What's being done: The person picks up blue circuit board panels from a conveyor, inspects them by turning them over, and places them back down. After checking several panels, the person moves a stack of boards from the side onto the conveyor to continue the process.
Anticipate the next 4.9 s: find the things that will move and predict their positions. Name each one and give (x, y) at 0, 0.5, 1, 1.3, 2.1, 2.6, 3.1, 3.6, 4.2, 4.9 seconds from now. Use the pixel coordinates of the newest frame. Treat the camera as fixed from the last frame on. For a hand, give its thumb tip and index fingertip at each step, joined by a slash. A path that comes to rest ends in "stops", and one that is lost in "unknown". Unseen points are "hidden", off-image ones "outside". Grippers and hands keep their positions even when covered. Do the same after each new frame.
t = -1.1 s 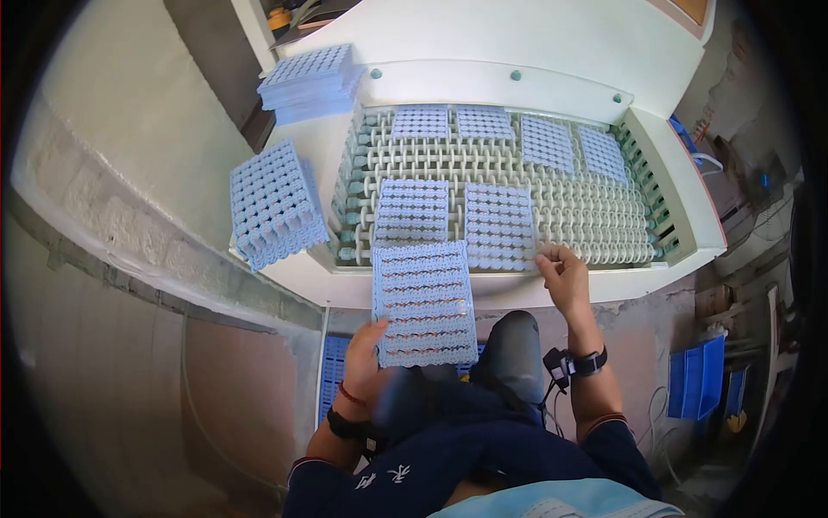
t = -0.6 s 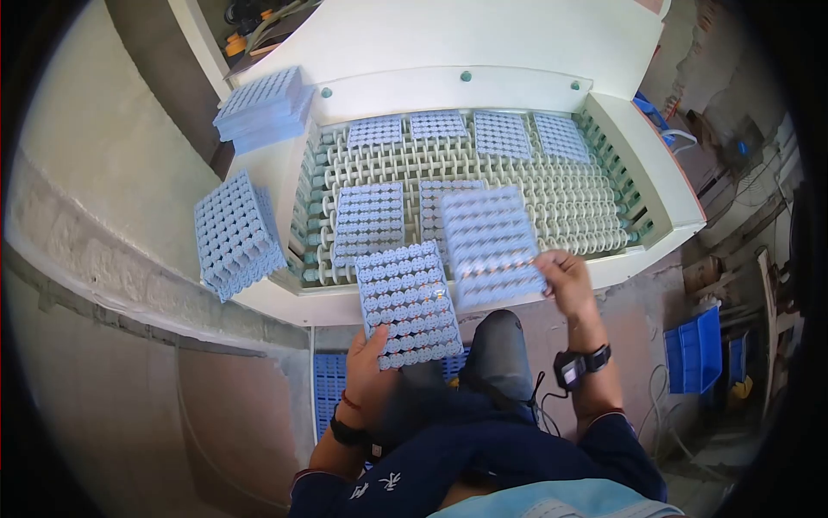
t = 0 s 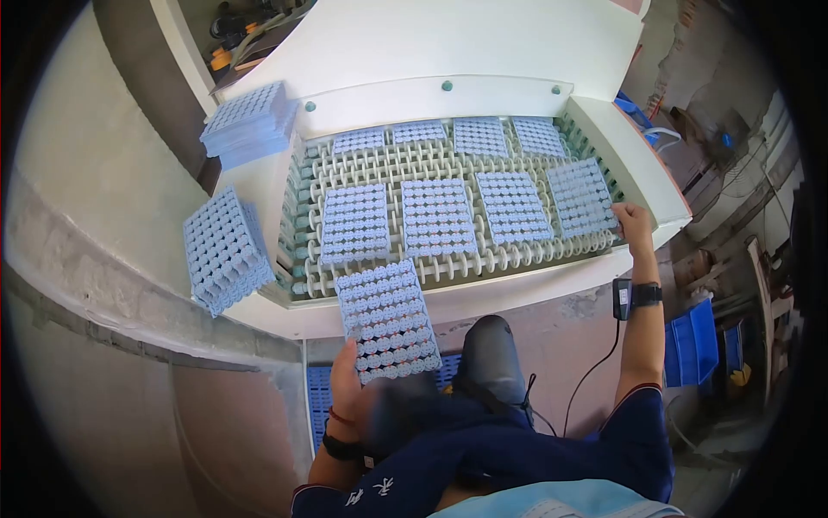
stack of blue circuit board panels: (387, 321) (401, 323) (405, 325) (405, 327) (407, 328) (401, 327) (361, 325) (351, 343) (359, 336) (392, 324)
blue circuit board panel: (582, 197) (538, 152) stops
blue circuit board panel: hidden hidden hidden hidden hidden hidden (430, 295) (365, 262) (341, 205) (341, 205)
blue circuit board panel: hidden hidden hidden hidden hidden hidden hidden hidden (446, 241) (429, 188)
left hand: (350, 341)/(375, 327) (361, 343)/(385, 328) (385, 348)/(393, 330) (367, 344)/(391, 330) (368, 344)/(391, 330) (371, 348)/(384, 333) (342, 349)/(353, 333) (324, 372)/(336, 352) (332, 362)/(345, 345) (353, 348)/(375, 330)
right hand: (614, 207)/(612, 212) (491, 312)/(488, 311) (451, 351)/(450, 353) (449, 350)/(449, 355) (452, 351)/(450, 354) (452, 351)/(454, 353) (482, 319)/(481, 325) (419, 290)/(419, 295) (491, 256)/(491, 264) (517, 293)/(513, 290)

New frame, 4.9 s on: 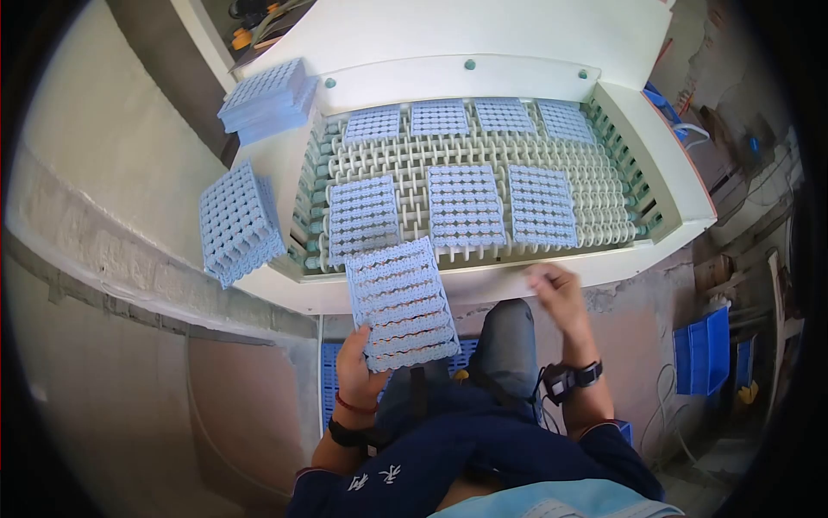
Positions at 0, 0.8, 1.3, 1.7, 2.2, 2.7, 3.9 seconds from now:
stack of blue circuit board panels: (401, 303) (400, 302) (397, 304) (385, 299) (393, 288) (383, 274) (363, 243)
blue circuit board panel: hidden (608, 194) (591, 174) stops
blue circuit board panel: hidden hidden hidden hidden (406, 293) (433, 263) (453, 240)
left hand: (360, 326)/(383, 309) (375, 327)/(385, 308) (368, 326)/(382, 308) (347, 312)/(371, 298) (359, 300)/(380, 291) (368, 297)/(392, 291) (339, 288)/(346, 291)
right hand: (532, 280)/(529, 277) (637, 220)/(641, 225) (494, 225)/(501, 199) (457, 230)/(463, 204) (440, 307)/(443, 313) (469, 285)/(470, 296) (494, 261)/(493, 268)

